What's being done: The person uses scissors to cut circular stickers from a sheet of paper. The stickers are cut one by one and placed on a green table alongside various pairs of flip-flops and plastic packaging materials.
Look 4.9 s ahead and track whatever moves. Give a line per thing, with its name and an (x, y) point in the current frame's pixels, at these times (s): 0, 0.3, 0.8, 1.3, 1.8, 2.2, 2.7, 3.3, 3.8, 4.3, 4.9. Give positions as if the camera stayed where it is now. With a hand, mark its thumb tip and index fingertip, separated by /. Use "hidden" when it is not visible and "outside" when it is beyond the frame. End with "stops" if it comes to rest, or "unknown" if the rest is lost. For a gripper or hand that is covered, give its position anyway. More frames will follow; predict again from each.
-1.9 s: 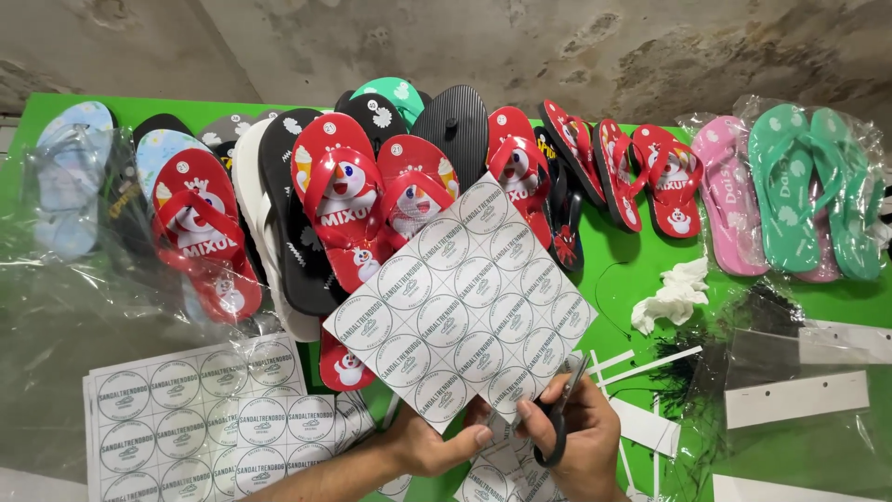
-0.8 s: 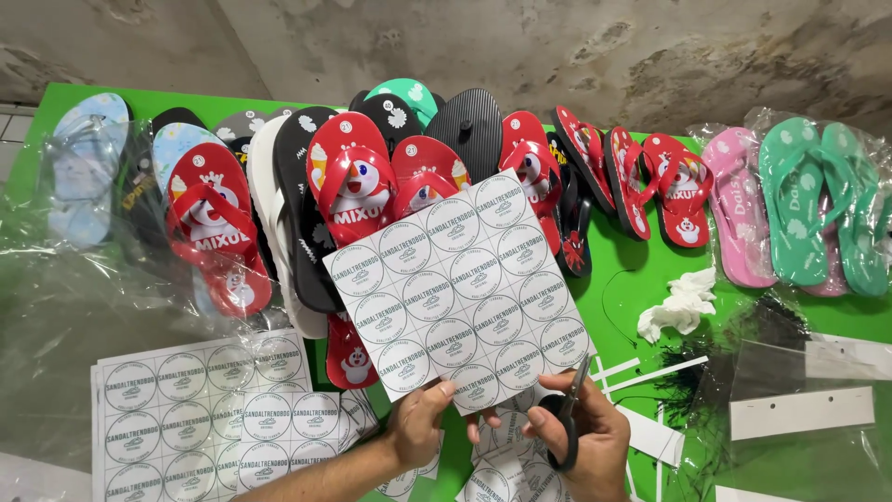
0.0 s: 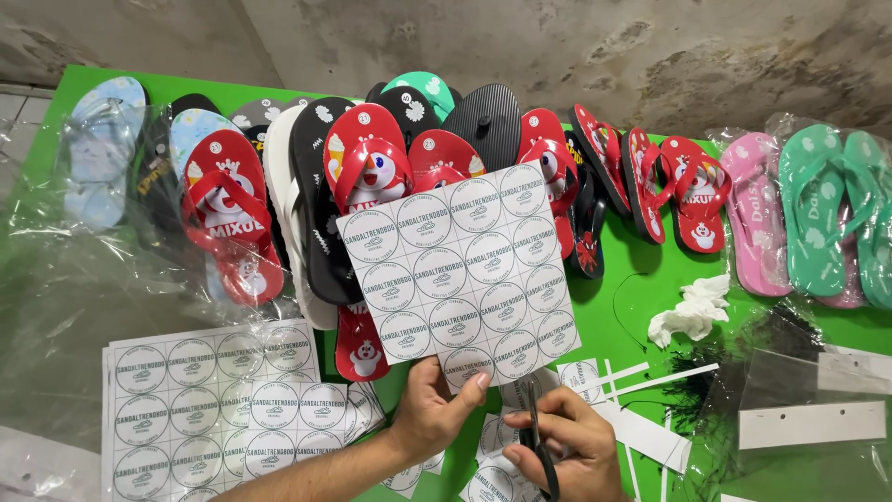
white sheet of round logo stickers: (460, 275) (459, 274) (462, 274) (462, 280) (463, 279) (464, 280) (466, 282) (467, 287) stops
left hand: (485, 375)/(481, 393) (485, 376)/(482, 384) (485, 377)/(480, 389) (491, 385)/(485, 407) (495, 385)/(487, 412) (497, 388)/(489, 410) (499, 393)/(489, 412) (499, 398)/(495, 413) (486, 389)/(483, 407) (486, 384)/(480, 404) (487, 387)/(489, 401)
right hand: (504, 449)/(512, 414) (495, 462)/(501, 424) (496, 472)/(512, 458) (493, 464)/(503, 446) (490, 460)/(504, 448) (491, 460)/(507, 453) stops

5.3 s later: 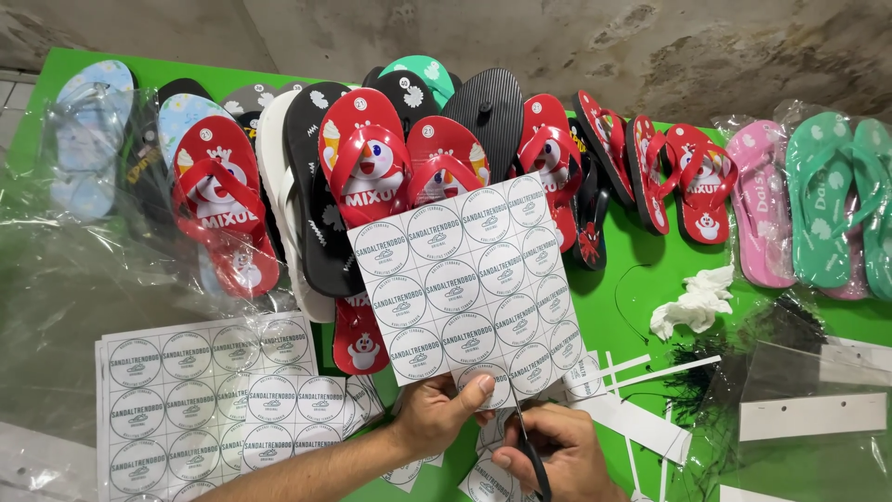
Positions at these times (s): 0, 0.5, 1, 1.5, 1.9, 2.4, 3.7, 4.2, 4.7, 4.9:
white sheet of round logo stickers: (467, 287) (470, 288) (477, 296) (478, 296) (479, 299) (483, 298) (475, 302) stops
left hand: (489, 383)/(489, 402) (490, 384)/(485, 405) (493, 387)/(486, 415) (496, 390)/(491, 417) (496, 391)/(488, 418) (500, 394)/(491, 424) stops

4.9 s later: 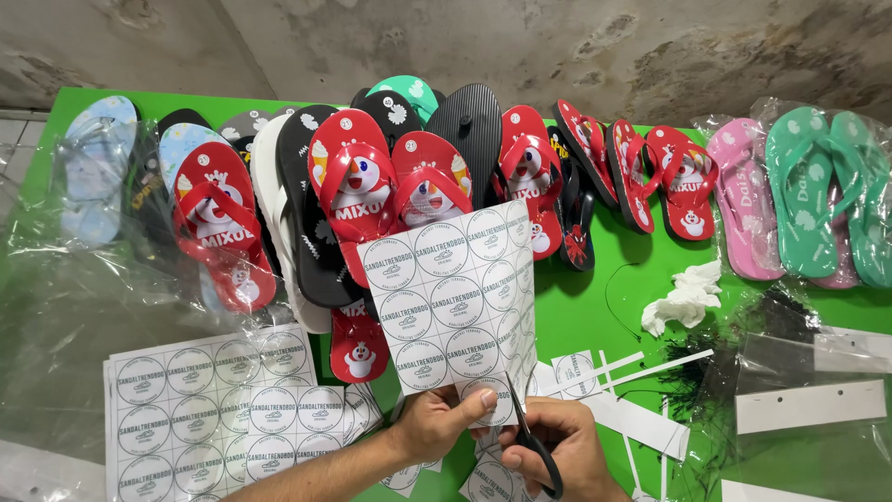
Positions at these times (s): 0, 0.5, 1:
white sheet of round logo stickers: (461, 307) (464, 305) (481, 294)
black-handled scissors: (527, 436) (527, 435) (546, 441)
left hand: (493, 395)/(483, 421) (493, 397)/(484, 423) (471, 402)/(490, 360)
right hand: (501, 455)/(506, 443) (500, 453)/(510, 447) (507, 440)/(537, 439)

